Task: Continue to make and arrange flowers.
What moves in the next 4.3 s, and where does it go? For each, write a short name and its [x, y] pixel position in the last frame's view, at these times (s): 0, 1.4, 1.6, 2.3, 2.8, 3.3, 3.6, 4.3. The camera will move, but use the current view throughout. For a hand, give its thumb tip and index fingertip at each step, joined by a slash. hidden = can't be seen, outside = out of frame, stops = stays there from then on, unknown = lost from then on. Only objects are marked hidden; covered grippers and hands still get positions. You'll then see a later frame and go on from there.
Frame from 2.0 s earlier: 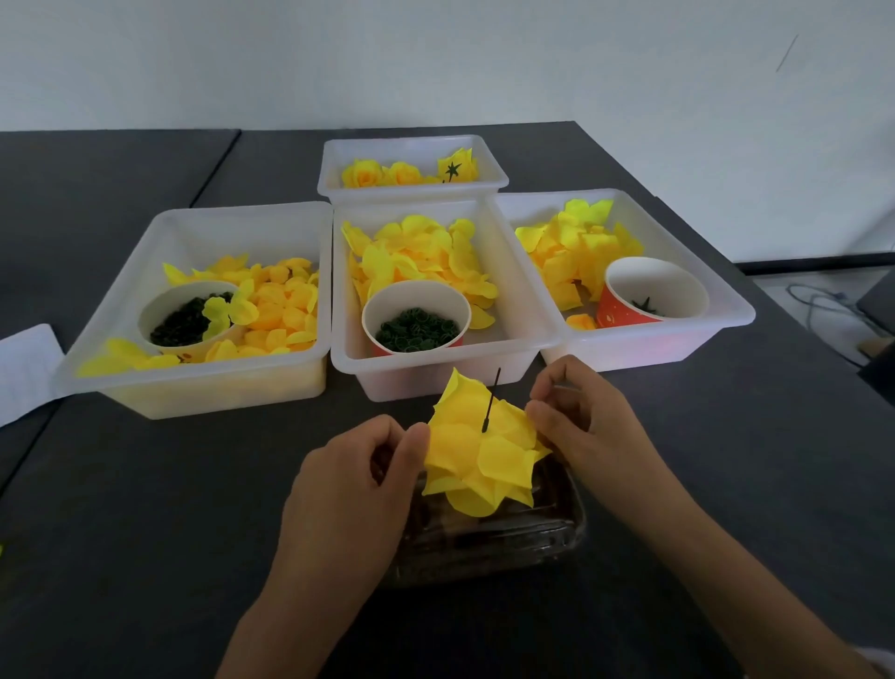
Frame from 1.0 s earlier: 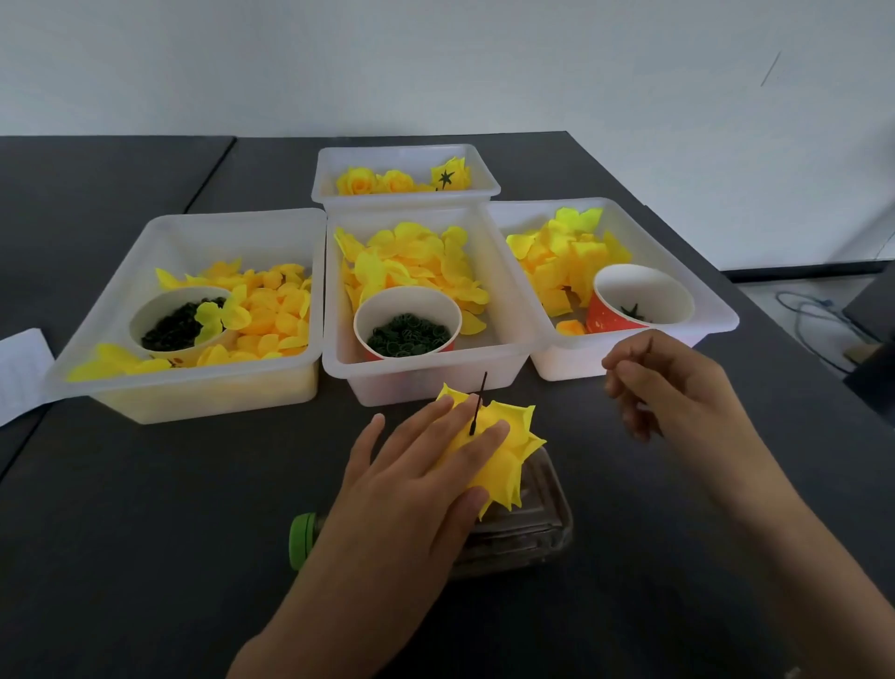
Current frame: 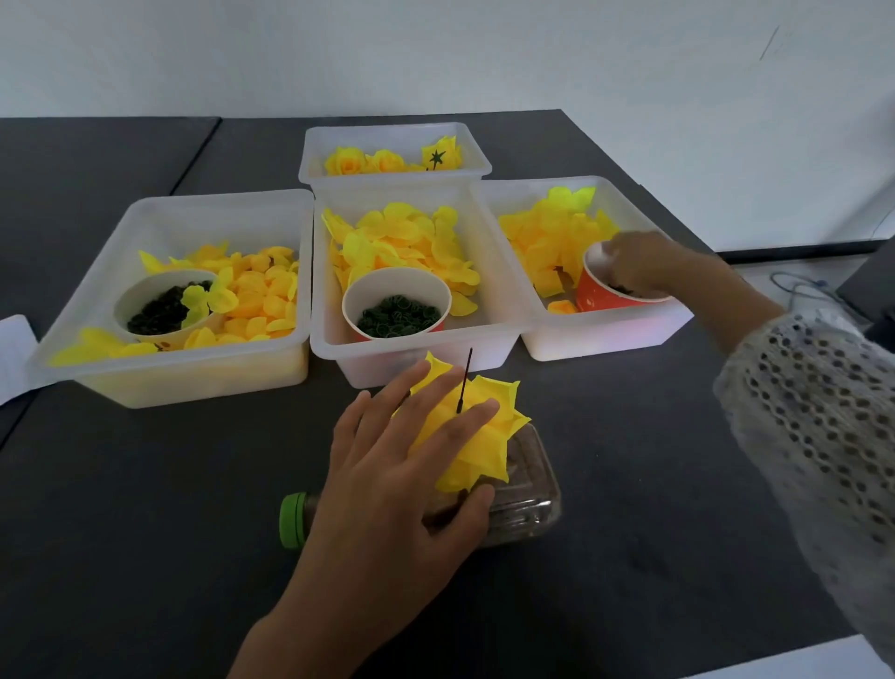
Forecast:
green star-shaped calyx: [621, 291] [621, 291] [621, 291] hidden hidden [618, 269] [632, 237] [469, 335]
left hand: [488, 482]/[493, 394] [484, 494]/[428, 396] [497, 511]/[431, 401] [497, 487]/[502, 402] [494, 482]/[501, 408] [494, 478]/[498, 408] [494, 475]/[495, 406] [488, 469]/[489, 403]
right hand: [606, 261]/[605, 259] [500, 488]/[528, 451] [495, 490]/[528, 450] [614, 285]/[609, 290] [607, 276]/[606, 283] [626, 251]/[625, 267] [660, 224]/[641, 234] [485, 336]/[470, 335]

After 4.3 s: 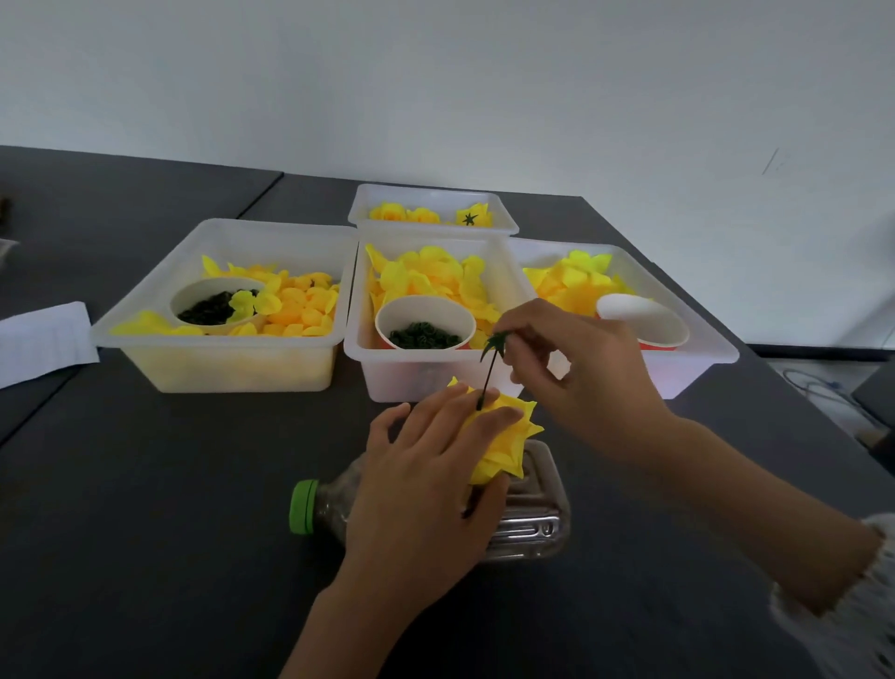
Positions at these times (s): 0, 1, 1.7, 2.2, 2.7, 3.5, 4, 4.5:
yellow fabric rose: [498, 434] [493, 438] [473, 431] [468, 438] [471, 429] [547, 329] [632, 430] [603, 513]
green star-shaped calyx: [495, 343] [478, 399] [478, 410] [473, 417] [477, 410] [587, 323] hidden hidden
left hand: [503, 472]/[508, 407] [505, 476]/[516, 407] [379, 418]/[415, 379] [352, 413]/[375, 374] [386, 409]/[405, 389] [498, 354]/[466, 334] [660, 427]/[563, 338] [608, 526]/[555, 400]
right hand: [513, 336]/[499, 333] [471, 386]/[488, 395] [465, 399]/[483, 403] [461, 409]/[478, 414] [458, 397]/[480, 403] [582, 310]/[604, 348] [682, 411]/[612, 437] [613, 479]/[618, 512]

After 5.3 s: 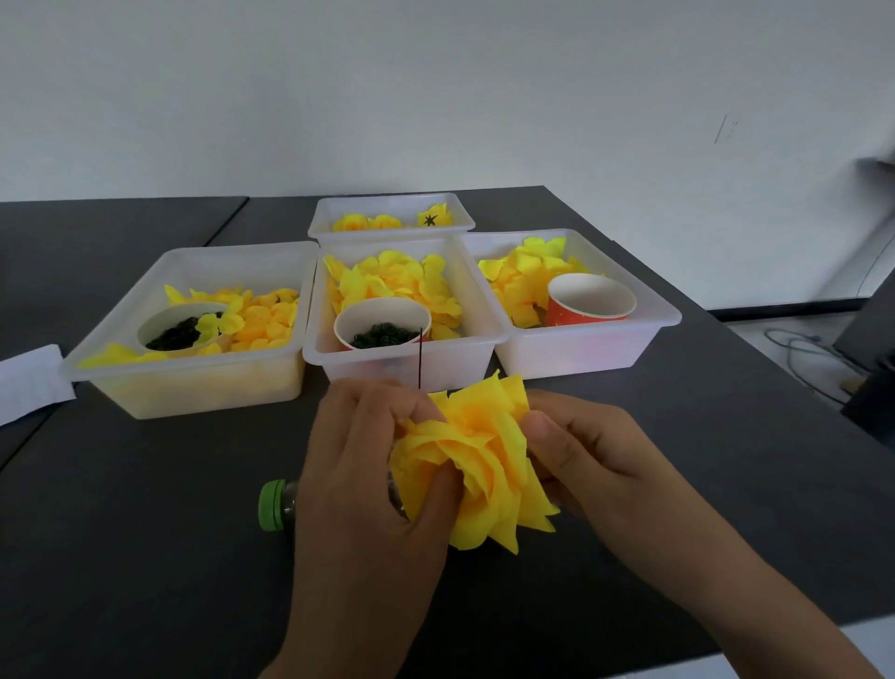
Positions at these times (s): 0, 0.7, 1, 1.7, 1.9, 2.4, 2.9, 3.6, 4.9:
yellow fabric rose: [475, 465] [492, 488] [495, 495] [489, 492] [475, 485] [480, 482] [487, 478] [483, 454] hidden
left hand: [452, 444]/[434, 414] [492, 483]/[466, 405] [472, 493]/[460, 448] [462, 463]/[472, 428] [449, 464]/[453, 432] [457, 453]/[456, 431] [447, 466]/[454, 427] [494, 423]/[456, 380] unknown
right hand: [521, 416]/[497, 471] [533, 433]/[520, 477] [502, 452]/[497, 469] [489, 432]/[480, 454] [480, 439]/[468, 454] [482, 427]/[471, 433] [495, 436]/[481, 442] [500, 491]/[472, 404] unknown

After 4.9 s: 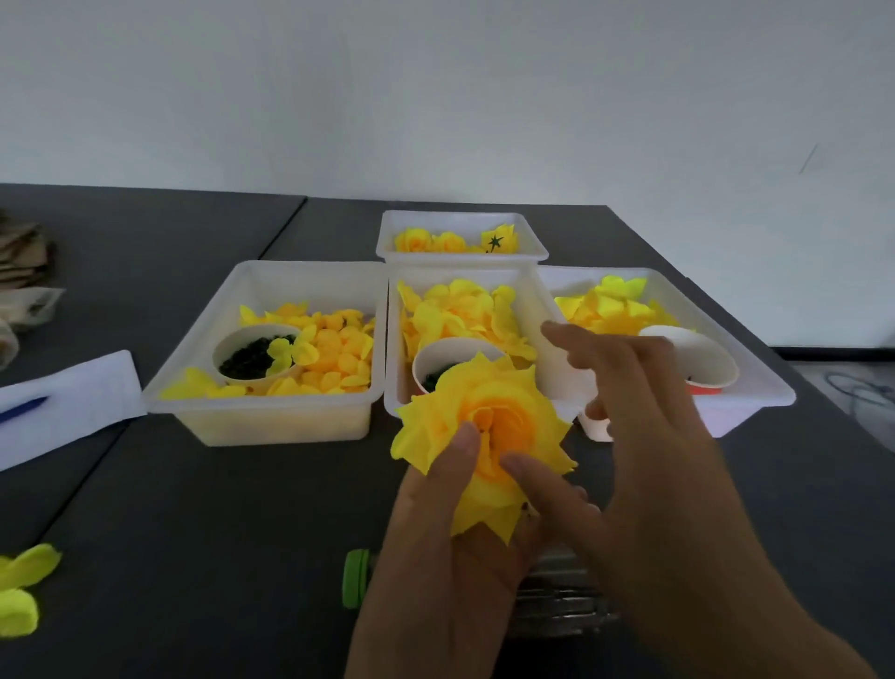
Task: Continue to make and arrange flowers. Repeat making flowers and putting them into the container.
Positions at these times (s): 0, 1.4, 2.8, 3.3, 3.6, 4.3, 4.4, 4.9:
yellow fabric rose: hidden hidden [556, 325] [504, 198] [488, 240] stops

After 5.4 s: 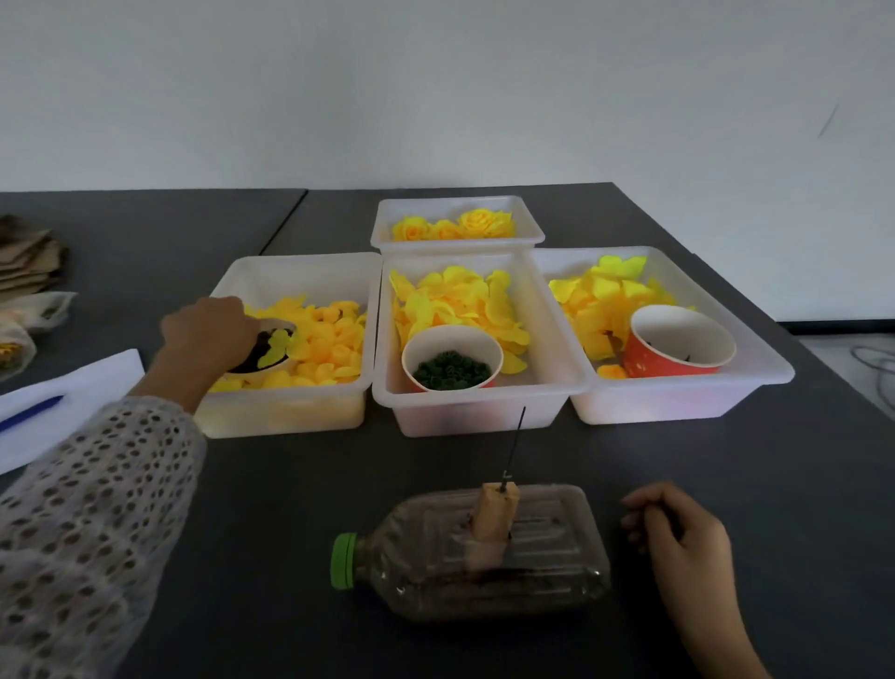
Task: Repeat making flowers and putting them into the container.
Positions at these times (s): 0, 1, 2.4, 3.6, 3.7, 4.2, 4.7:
small dark flower-center pin: hidden [469, 291] [514, 421] [506, 475] stops
yellow four-lobed petal piece: [281, 346] [281, 346] [281, 346] hidden hidden [383, 304] [525, 411]
left hand: [250, 316]/[229, 324] [465, 303]/[467, 298] [524, 429]/[528, 441] [317, 350]/[311, 316] [298, 334]/[303, 312] [363, 263]/[372, 234] [551, 368]/[541, 321]

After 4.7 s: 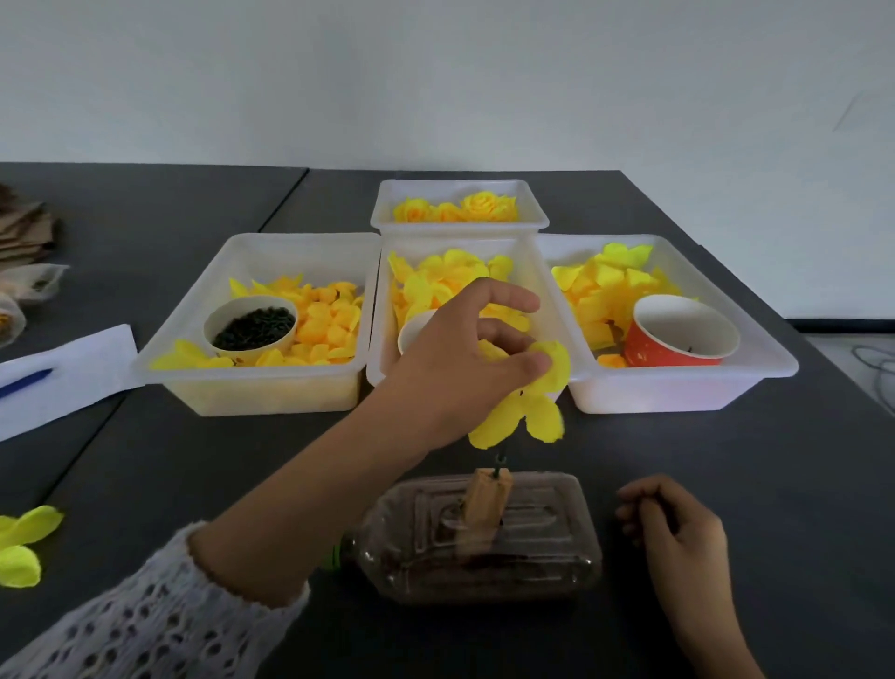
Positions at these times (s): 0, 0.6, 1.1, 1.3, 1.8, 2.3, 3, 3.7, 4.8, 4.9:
yellow four-lobed petal piece: [522, 395] [520, 405] [505, 444] [525, 456] [508, 498] [510, 487] [513, 471] [508, 464] stops
small round green plastic spacer: hidden hidden hidden hidden hidden hidden hidden [489, 318] [518, 394] [519, 394]
left hand: [550, 352]/[542, 302] [550, 362]/[548, 336] [503, 353]/[531, 368] [549, 412]/[563, 443] [536, 461]/[538, 498] [535, 440]/[566, 459] [555, 490]/[565, 493] [559, 491]/[563, 497] stops
right hand: [648, 506]/[619, 504] [646, 504]/[620, 502] [646, 504]/[619, 503] [646, 505]/[618, 502] [646, 504]/[618, 503] [624, 406]/[592, 407] [452, 357]/[449, 359] [475, 299]/[490, 318] [513, 373]/[496, 400] [513, 373]/[496, 402]

